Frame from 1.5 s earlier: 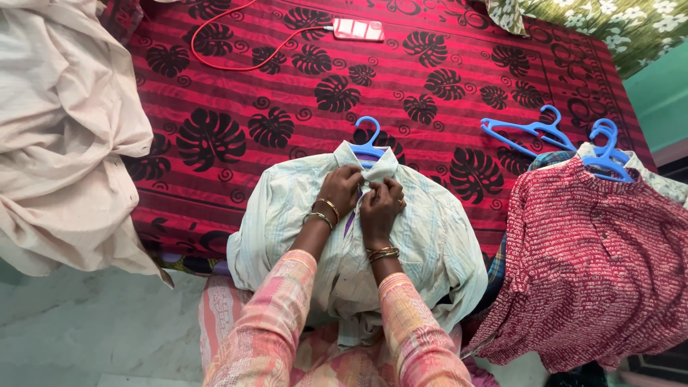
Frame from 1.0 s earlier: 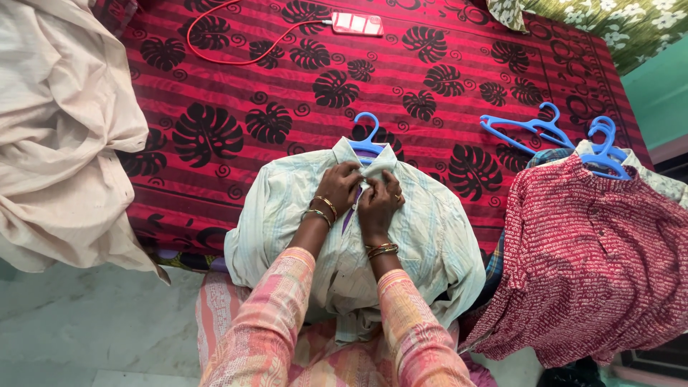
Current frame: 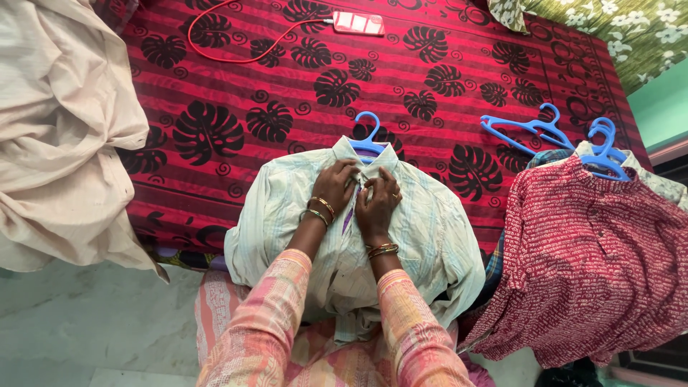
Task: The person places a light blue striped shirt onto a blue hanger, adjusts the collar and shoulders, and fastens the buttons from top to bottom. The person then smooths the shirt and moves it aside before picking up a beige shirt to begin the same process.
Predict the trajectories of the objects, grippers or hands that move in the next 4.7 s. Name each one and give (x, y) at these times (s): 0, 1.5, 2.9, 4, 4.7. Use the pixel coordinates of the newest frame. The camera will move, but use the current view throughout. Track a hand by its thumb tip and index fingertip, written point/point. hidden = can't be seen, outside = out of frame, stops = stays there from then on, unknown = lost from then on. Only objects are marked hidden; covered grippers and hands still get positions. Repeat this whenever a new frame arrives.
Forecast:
left hand: (354, 182)/(357, 171) (360, 171)/(357, 163) (344, 202)/(349, 200) (352, 200)/(347, 199) (353, 200)/(349, 198)
right hand: (363, 191)/(367, 185) (370, 194)/(364, 188) (350, 213)/(366, 209) (358, 211)/(362, 210) (357, 209)/(360, 208)

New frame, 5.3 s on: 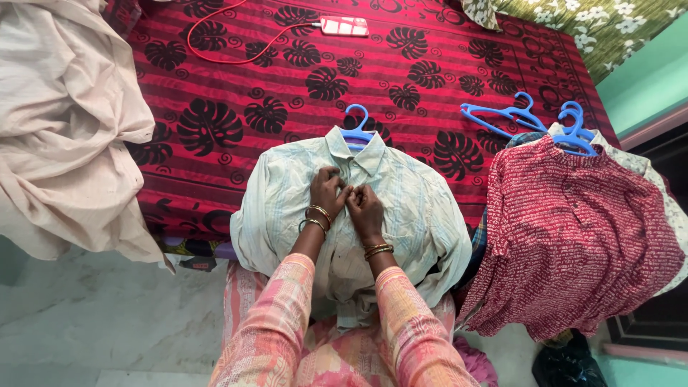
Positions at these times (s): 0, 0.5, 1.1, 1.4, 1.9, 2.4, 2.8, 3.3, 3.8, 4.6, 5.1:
blue plastic hanger: (356, 131) (356, 131) (356, 131) (356, 131) (356, 131) (356, 131) (356, 131) (356, 131) (356, 131) (360, 135) (365, 109)
left hand: (350, 189)/(342, 187) (347, 188)/(342, 187) (347, 189)/(341, 188) (350, 190)/(344, 188) (352, 190)/(345, 190) (349, 196)/(345, 190) (349, 196)/(345, 189) (344, 207)/(344, 189) (300, 184)/(266, 164) (274, 149)/(274, 158) (288, 141)/(271, 131)
right hand: (350, 193)/(357, 196) (347, 196)/(354, 195) (348, 195)/(355, 194) (352, 194)/(358, 196) (355, 194)/(360, 197) (355, 193)/(360, 196) (357, 193)/(357, 192) (357, 191)/(358, 190) (382, 195)/(390, 186) (419, 185)/(438, 183) (426, 167)/(442, 165)

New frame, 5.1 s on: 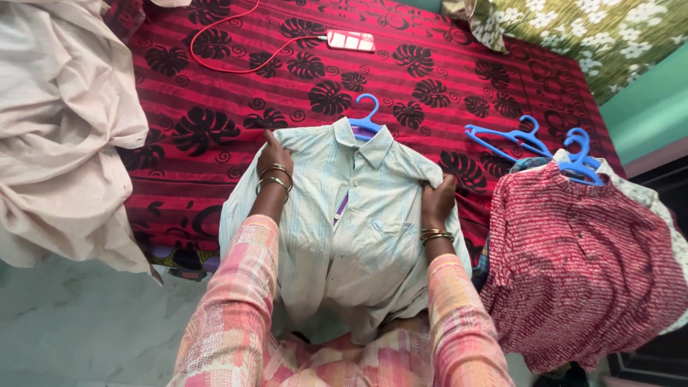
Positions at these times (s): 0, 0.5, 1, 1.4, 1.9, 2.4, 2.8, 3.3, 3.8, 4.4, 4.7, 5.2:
light blue striped shirt: (345, 220) (350, 199) (342, 203) (343, 197) (347, 205) (346, 203) stops
blue plastic hanger: (365, 120) (369, 79) (359, 99) stops
left hand: (286, 149)/(270, 138) (292, 118)/(277, 107) (319, 167)/(302, 146) (315, 200)/(299, 175) (313, 212)/(296, 175) (337, 192)/(341, 177) (340, 200)/(346, 181) (344, 194)/(345, 186) (347, 191)/(347, 185) (349, 187)/(343, 185) stops
right hand: (425, 180)/(442, 179) (433, 142)/(449, 139) (358, 178)/(356, 178) (323, 203)/(338, 201) (338, 238)/(341, 238) (350, 220)/(354, 214) (357, 216)/(364, 207) (353, 188)/(357, 185) (353, 189)/(360, 186) (357, 190)/(358, 187) stops

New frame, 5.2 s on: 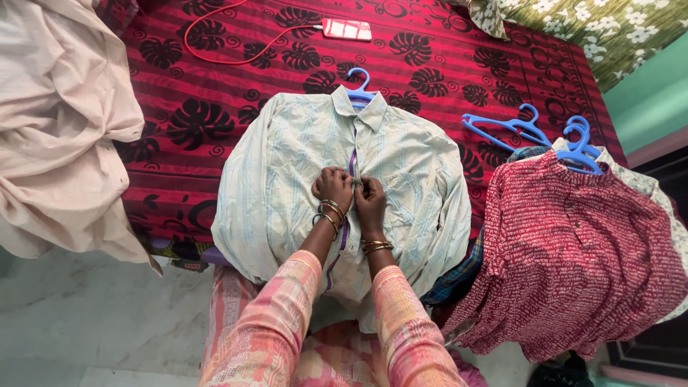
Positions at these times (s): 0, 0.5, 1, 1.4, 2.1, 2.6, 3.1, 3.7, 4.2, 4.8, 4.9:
left hand: (351, 179)/(347, 178) (352, 181)/(350, 177) (353, 181)/(349, 178) (351, 179)/(345, 179) (354, 178)/(347, 171) (355, 185)/(352, 171) (344, 204)/(344, 185) (345, 205)/(346, 201) stops
right hand: (359, 185)/(362, 180) (360, 182)/(356, 184) (354, 184)/(356, 185) (355, 183)/(357, 182) (355, 186)/(360, 186) (360, 181)/(359, 183) (355, 178)/(358, 179) (345, 214)/(356, 206) (356, 216)/(361, 211) (355, 216)/(354, 213) (358, 215)/(354, 213)

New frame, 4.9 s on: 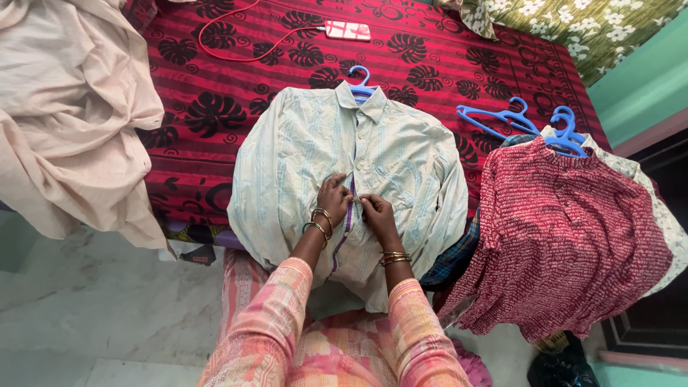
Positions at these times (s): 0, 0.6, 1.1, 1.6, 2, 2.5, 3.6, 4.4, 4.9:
left hand: (350, 196)/(347, 195) (358, 195)/(357, 194) (356, 194)/(352, 193) (356, 197)/(348, 194) (353, 199)/(352, 190) (349, 214)/(348, 204) (346, 234)/(341, 229) stops
right hand: (362, 200)/(358, 199) (364, 199)/(363, 201) (358, 200)/(360, 201) (359, 199)/(361, 201) (359, 201)/(358, 200) (355, 208)/(360, 206) (354, 232)/(359, 222) (355, 236)/(358, 234) (358, 233)/(355, 235)

